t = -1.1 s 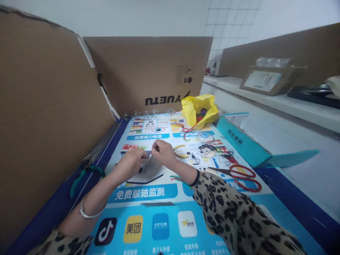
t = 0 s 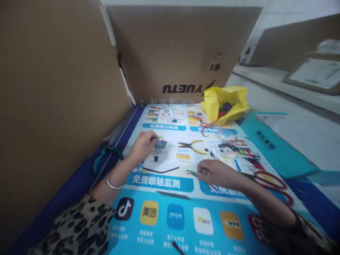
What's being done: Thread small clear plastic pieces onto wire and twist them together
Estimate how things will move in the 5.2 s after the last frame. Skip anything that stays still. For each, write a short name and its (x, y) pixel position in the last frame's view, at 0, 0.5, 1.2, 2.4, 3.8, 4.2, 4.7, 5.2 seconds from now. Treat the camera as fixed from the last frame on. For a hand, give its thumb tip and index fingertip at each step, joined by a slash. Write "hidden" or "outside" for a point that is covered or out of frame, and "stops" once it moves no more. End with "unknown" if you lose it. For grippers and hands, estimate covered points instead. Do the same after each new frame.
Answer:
short green string: hidden hidden hidden (194, 171) (184, 174) (172, 157) (174, 144) (171, 150)
bundle of colored strings: (194, 174) (192, 176) (200, 179) (203, 179) (178, 173) (175, 156) stops
left hand: (155, 139)/(156, 140) (154, 138)/(155, 138) (179, 157)/(178, 156) (198, 176)/(191, 172) (177, 174)/(175, 175) (159, 153)/(161, 153) (148, 137)/(149, 141) (148, 136)/(149, 141)
right hand: (198, 175)/(200, 176) (200, 175)/(201, 178) (200, 174)/(199, 177) (194, 166)/(194, 168) (185, 175)/(182, 171) (174, 157)/(170, 161) (170, 148)/(171, 143) (168, 150)/(165, 150)

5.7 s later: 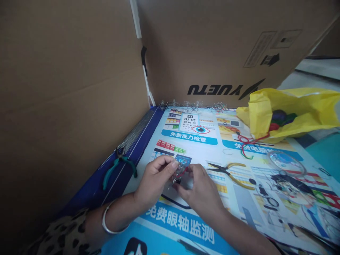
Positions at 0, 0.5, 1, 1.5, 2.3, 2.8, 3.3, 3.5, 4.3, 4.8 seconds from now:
silvery wire ornament with red string: (180, 174) (180, 170) (181, 176) (182, 177) (185, 176) (185, 171) (184, 170) (185, 169) (186, 171) (184, 172)
short green string: (199, 178) (195, 175) (198, 172) hidden hidden (204, 169) (204, 169) (207, 169) (207, 171) (207, 174)
left hand: (177, 162)/(177, 168) (173, 160)/(174, 166) (169, 155)/(170, 161) (171, 156)/(171, 151) (175, 173)/(173, 153) (173, 171)/(174, 155) (174, 172)/(173, 155) stops
right hand: (178, 181)/(186, 172) (188, 175)/(187, 171) (193, 174)/(189, 170) (193, 170)/(189, 170) (195, 171)/(189, 170) (196, 173)/(193, 163) (199, 175)/(194, 161) (199, 172)/(197, 159) (198, 173)/(197, 163) (198, 177)/(195, 166)

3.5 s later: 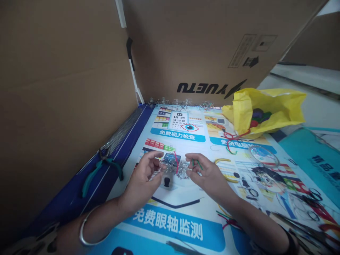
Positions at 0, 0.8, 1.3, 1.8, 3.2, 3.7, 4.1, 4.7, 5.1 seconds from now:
short green string: (196, 166) (196, 169) (196, 171) (196, 171) (198, 173) (199, 172) (198, 169) stops
left hand: (164, 172)/(162, 154) (163, 171)/(159, 156) (164, 172)/(160, 156) (164, 173)/(160, 158) (165, 174)/(160, 159) (164, 175)/(161, 160) (162, 173)/(163, 167) (162, 172)/(163, 168) (162, 170)/(161, 165)
right hand: (188, 170)/(186, 157) (187, 171)/(186, 161) (187, 175)/(184, 164) (186, 177)/(183, 164) (189, 174)/(187, 172) (191, 171)/(189, 172) (192, 170)/(190, 170) (193, 173)/(189, 166) (194, 171)/(189, 164)

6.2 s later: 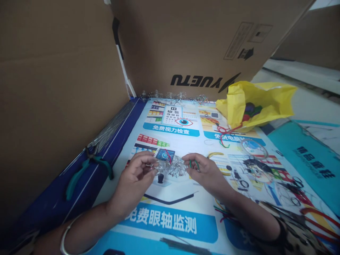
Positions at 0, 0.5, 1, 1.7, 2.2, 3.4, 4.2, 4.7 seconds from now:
silvery wire ornament with red string: (171, 167) (169, 168) (164, 172) (160, 173) (162, 173) stops
short green string: (194, 164) (190, 165) (182, 178) (167, 185) (174, 178) hidden (182, 178) (182, 178)
left hand: (156, 169)/(155, 162) (156, 172)/(155, 161) (160, 176)/(157, 158) (159, 178)/(158, 161) (156, 172)/(155, 162) stops
right hand: (187, 169)/(182, 160) (187, 166)/(185, 160) (172, 179)/(168, 172) (165, 185)/(155, 176) (171, 178)/(163, 169) (171, 169)/(168, 176) (170, 177)/(169, 177) (171, 176)/(168, 171)

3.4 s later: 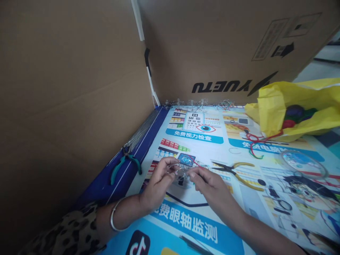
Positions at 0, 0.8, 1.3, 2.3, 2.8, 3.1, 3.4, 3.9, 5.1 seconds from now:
silvery wire ornament with red string: (182, 174) (182, 175) (184, 174) (183, 175) (183, 178) (185, 176) (188, 178) (187, 177) (192, 174)
short green string: hidden (202, 183) (202, 182) (199, 189) (198, 192) (198, 193) (199, 192) (201, 195) (205, 191)
left hand: (174, 173)/(177, 163) (174, 173)/(178, 166) (175, 172)/(178, 165) (177, 170)/(177, 163) (176, 179)/(178, 170) (180, 183)/(189, 180) (180, 181)/(189, 180) (182, 182)/(185, 186) (178, 180)/(183, 181)
right hand: (191, 172)/(188, 179) (190, 179)/(189, 179) (191, 179)/(188, 174) (190, 179)/(184, 176) (190, 177)/(192, 185) (191, 177)/(191, 184) (192, 177)/(192, 183) (191, 178)/(192, 185) (189, 185)/(185, 186)

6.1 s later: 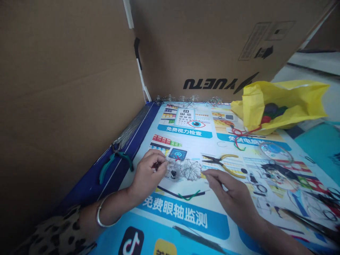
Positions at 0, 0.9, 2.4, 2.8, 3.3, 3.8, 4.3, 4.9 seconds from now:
silvery wire ornament with red string: (184, 169) (185, 170) (186, 172) (187, 172) (188, 173) (189, 169) (185, 143) (188, 144)
left hand: (165, 162)/(166, 166) (167, 163)/(168, 168) (170, 166)/(172, 169) (171, 165)/(172, 170) (168, 163)/(169, 168) (169, 161)/(171, 164) (172, 145)/(173, 145) (184, 144)/(186, 145)
right hand: (208, 177)/(202, 174) (203, 171)/(204, 169) (208, 173)/(196, 166) (208, 172)/(200, 167) (209, 166)/(206, 163) (211, 162)/(207, 164) (200, 153)/(196, 151) (192, 149)/(188, 153)

